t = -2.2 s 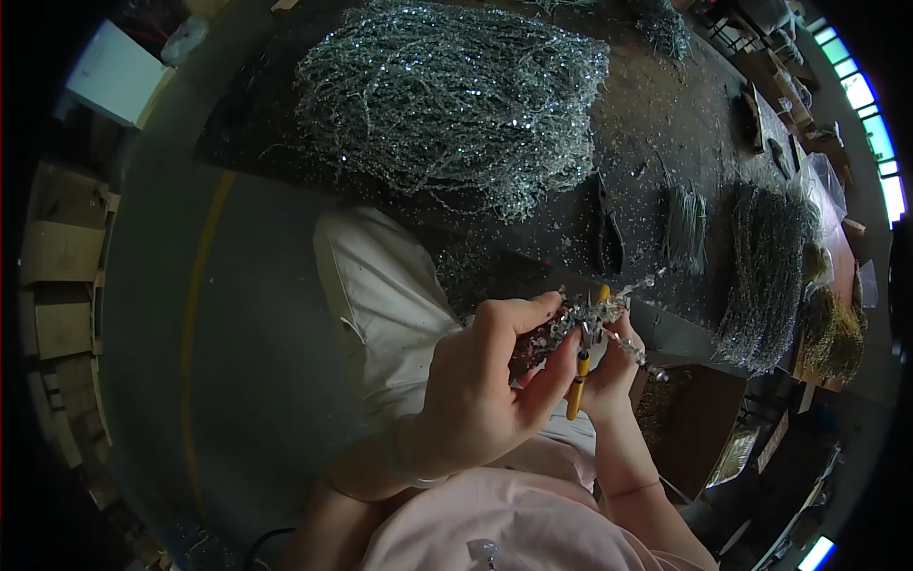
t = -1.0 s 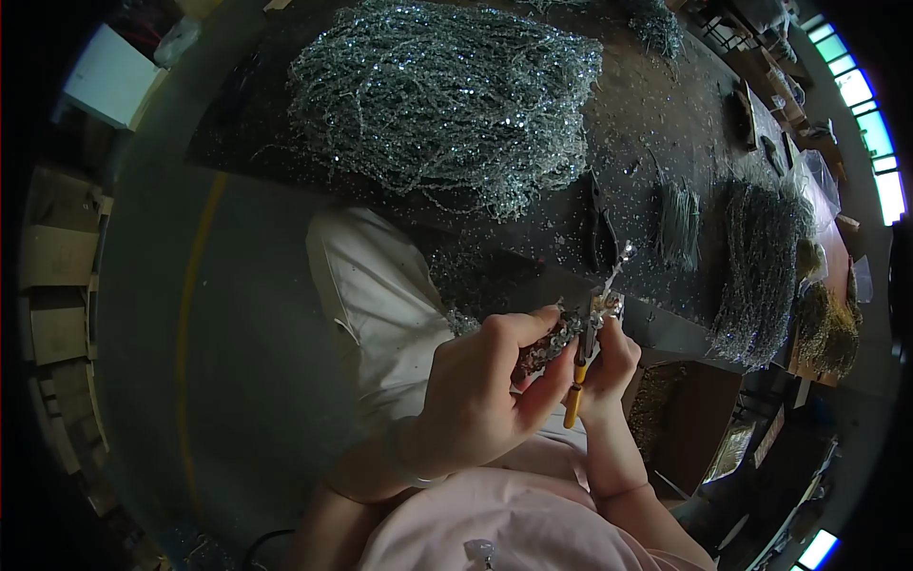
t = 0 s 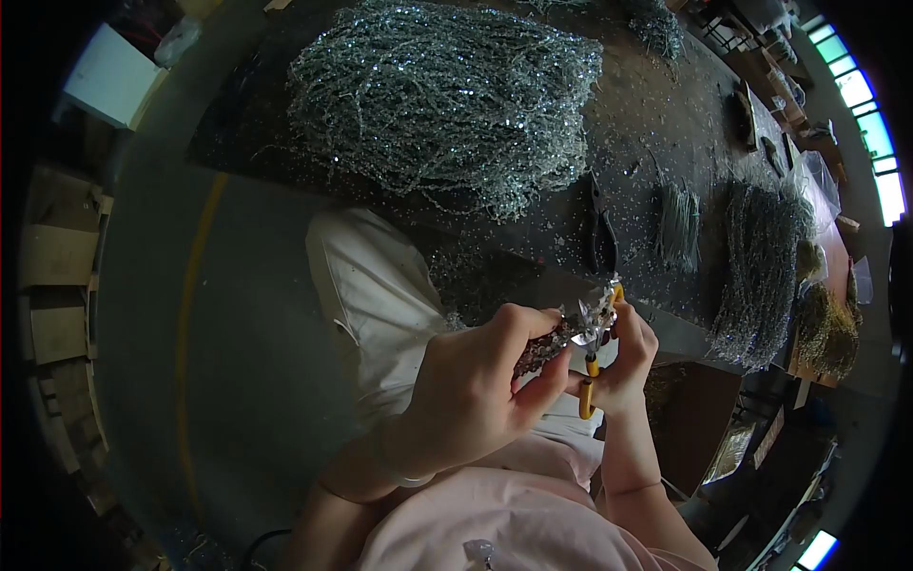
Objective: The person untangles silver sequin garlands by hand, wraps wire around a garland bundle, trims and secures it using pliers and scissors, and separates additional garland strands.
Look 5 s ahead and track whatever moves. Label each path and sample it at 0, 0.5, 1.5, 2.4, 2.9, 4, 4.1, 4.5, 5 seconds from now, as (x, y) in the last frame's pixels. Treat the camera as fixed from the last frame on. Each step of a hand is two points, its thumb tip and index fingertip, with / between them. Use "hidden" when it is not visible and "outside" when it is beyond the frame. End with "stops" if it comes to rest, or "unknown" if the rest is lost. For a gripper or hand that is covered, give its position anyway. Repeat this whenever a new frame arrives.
yellow-handled scissors: (596, 350) (617, 349) (640, 199) stops
wired silver sequin garland bundle: (553, 340) (539, 340) (518, 377) (567, 369) (540, 320) (574, 347) (580, 358) (604, 325) (622, 327)
left hand: (564, 355)/(549, 320) (564, 352)/(543, 310) (553, 421)/(535, 344) (554, 392)/(589, 345) (547, 351)/(569, 285) (583, 295)/(613, 306) (592, 301)/(622, 313) (560, 363)/(566, 308) (631, 347)/(629, 305)
right hand: (538, 387)/(603, 332) (557, 372)/(613, 336) (636, 211)/(649, 208) (609, 234)/(613, 198) (574, 340)/(578, 314) (611, 346)/(618, 321) (611, 339)/(620, 317) (660, 327)/(675, 314) (653, 331)/(659, 310)

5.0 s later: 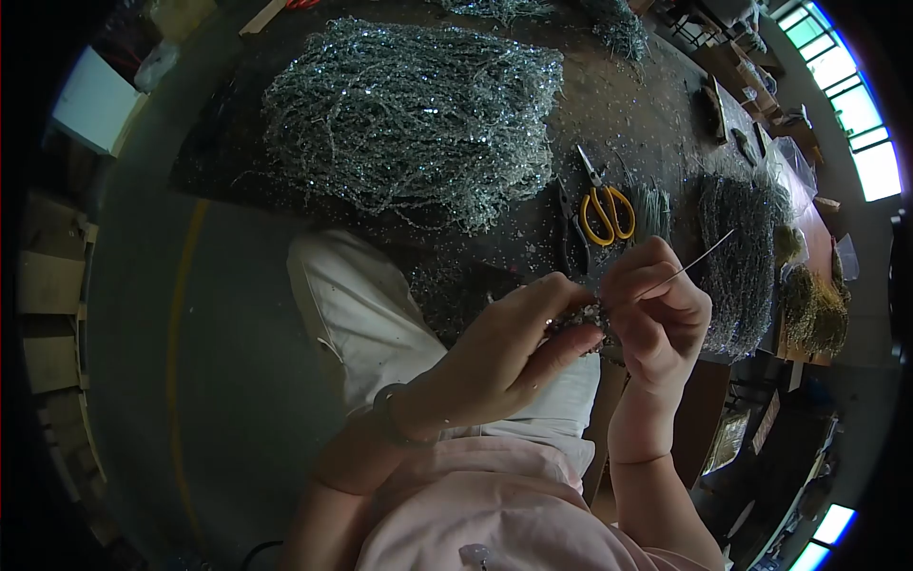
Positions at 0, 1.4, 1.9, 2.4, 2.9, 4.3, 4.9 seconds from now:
wired silver sequin garland bundle: (582, 321) (735, 237) hidden hidden hidden hidden hidden
bunch of loose silver sequin strands: hidden hidden hidden hidden hidden (412, 10) (393, 5)
left hand: (593, 340)/(588, 301) (476, 322)/(473, 316) (493, 312)/(487, 316) (458, 290)/(461, 297) (451, 92)/(450, 41) outside/(454, 2) outside
right hand: (612, 323)/(616, 302) (731, 175)/(729, 178) (670, 154)/(676, 134) (464, 127)/(472, 116) (476, 73)/(469, 56) (454, 3)/(453, 13) (415, 22)/(420, 14)

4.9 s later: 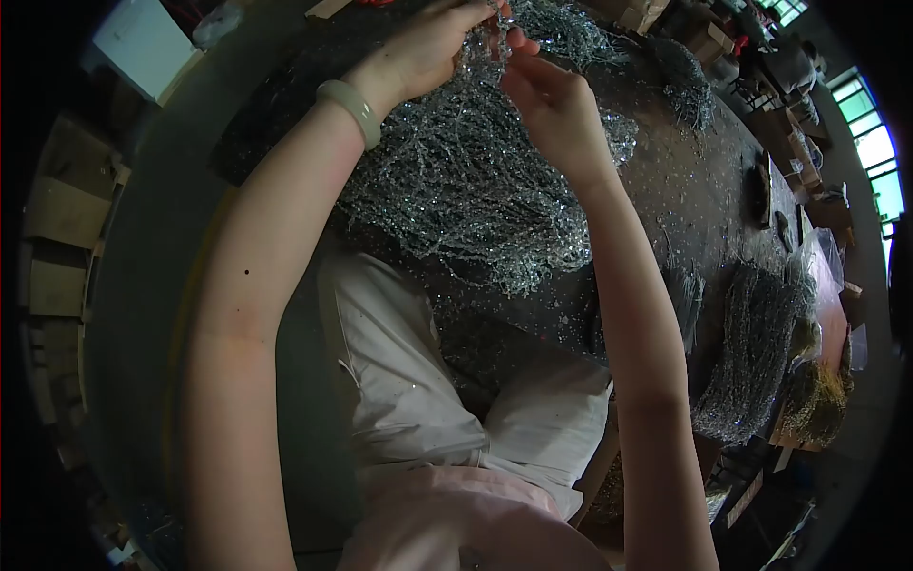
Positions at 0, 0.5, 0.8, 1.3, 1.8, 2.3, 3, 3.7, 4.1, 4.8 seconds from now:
bunch of loose silver sequin strands: (482, 50) (343, 9) outside outside outside (377, 4) (348, 35) (343, 53) (343, 47) outside
left hand: (476, 27)/(497, 37) outside outside outside outside outside/(373, 2) (354, 15)/(375, 19) (343, 29)/(363, 33) (335, 32)/(355, 38) unknown
right hand: (505, 78)/(509, 65) (505, 141)/(522, 106) (422, 80)/(444, 37) (422, 33)/(428, 27) (368, 48)/(372, 42) (372, 34)/(380, 37) outside (407, 72)/(402, 50) (395, 20)/(389, 17) (415, 93)/(452, 45)

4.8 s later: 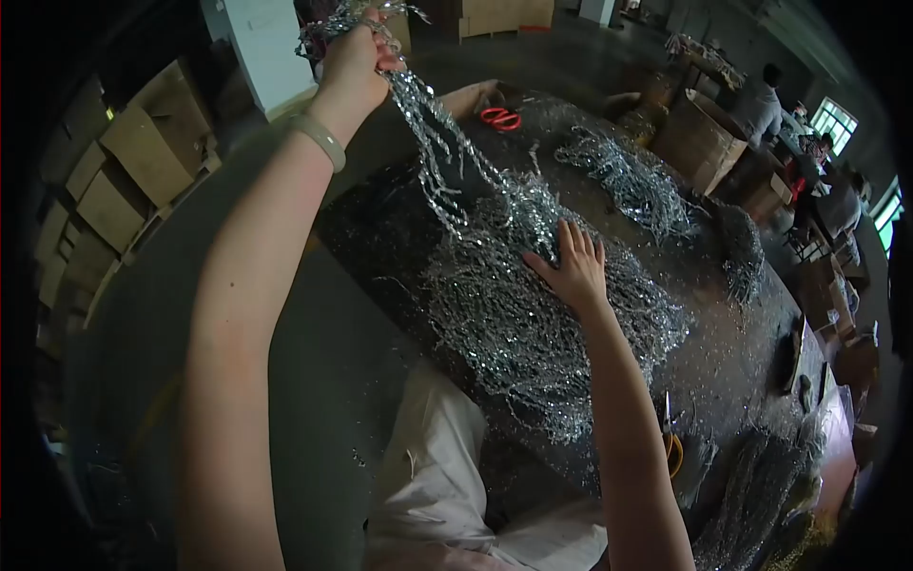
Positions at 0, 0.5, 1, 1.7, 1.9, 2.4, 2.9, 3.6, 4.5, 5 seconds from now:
bunch of loose silver sequin strands: (414, 100) (281, 49) (510, 530) (596, 556) (589, 552) (602, 563) (597, 561) (592, 563) stops
left hand: (376, 9)/(386, 18) outside (529, 491)/(557, 512) (627, 569)/(622, 563) (619, 569)/(624, 544) (553, 497)/(576, 497) (556, 520)/(565, 511) (575, 562)/(580, 555) (496, 487)/(510, 484) (488, 498)/(510, 493)
right hand: (530, 257)/(568, 219) (563, 229)/(585, 207) (506, 542)/(493, 516) outside outside outside outside outside/(573, 566) outside outside

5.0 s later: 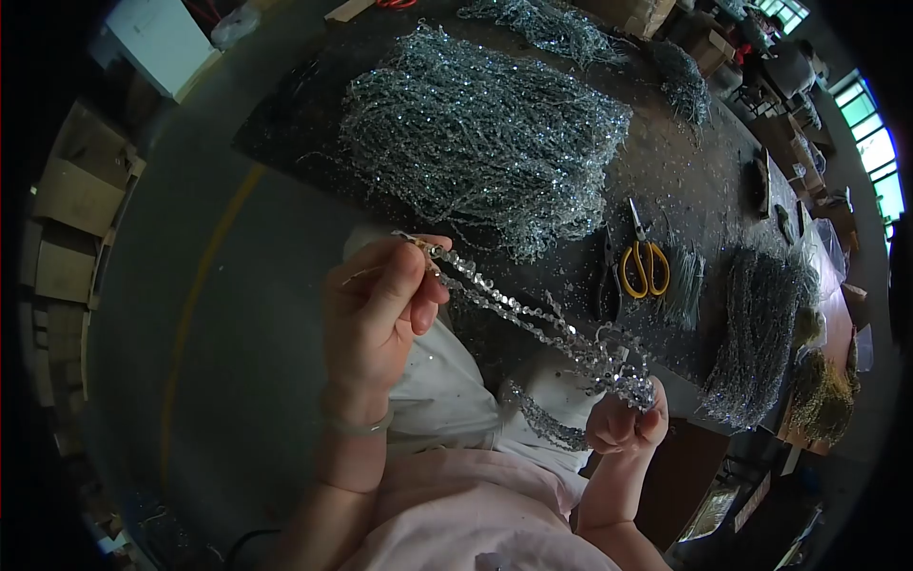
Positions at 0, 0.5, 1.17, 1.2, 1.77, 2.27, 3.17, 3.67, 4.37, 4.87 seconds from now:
bunch of loose silver sequin strands: (588, 354) (553, 363) (285, 474) (276, 485) (300, 537) (313, 527) (333, 513) (346, 529) (384, 520) (449, 375)
left hand: (401, 249)/(432, 243) (364, 273)/(384, 275) (149, 532)/(163, 525) (158, 550)/(173, 544) outside outside outside outside outside/(317, 566) (425, 439)/(404, 375)
right hand: (660, 419)/(622, 421) (613, 436)/(594, 421) (360, 369)/(351, 393) (348, 372)/(340, 397) (278, 454)/(282, 473) (311, 447)/(312, 466) (436, 333)/(429, 355) (448, 333)/(433, 358) (413, 515)/(391, 473) (437, 432)/(429, 415)

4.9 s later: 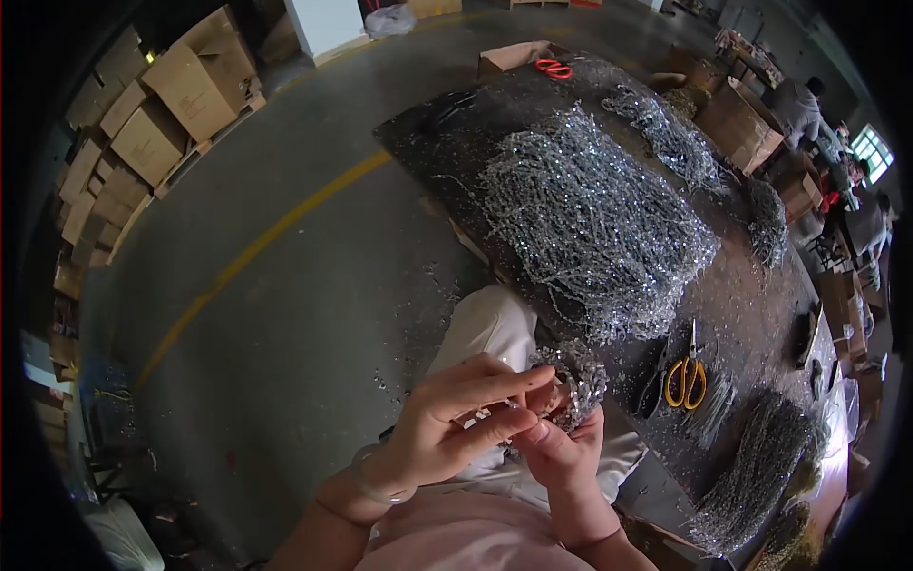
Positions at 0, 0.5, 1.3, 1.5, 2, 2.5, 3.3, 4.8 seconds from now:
bunch of loose silver sequin strands: (568, 385) (581, 372) (576, 379) (576, 375) (571, 372) (580, 363) (654, 364) (554, 387)
left hand: (533, 426)/(545, 372) (548, 412)/(553, 373) (534, 396)/(538, 368) (529, 407)/(538, 375) (536, 411)/(546, 379) (476, 369)/(481, 365) (260, 321)/(266, 318) (524, 424)/(530, 415)
right hand: (533, 429)/(530, 415) (557, 413)/(551, 402) (536, 411)/(543, 392) (549, 404)/(541, 397) (545, 409)/(540, 396) (612, 374)/(563, 379) (684, 368)/(648, 366) (549, 409)/(530, 416)

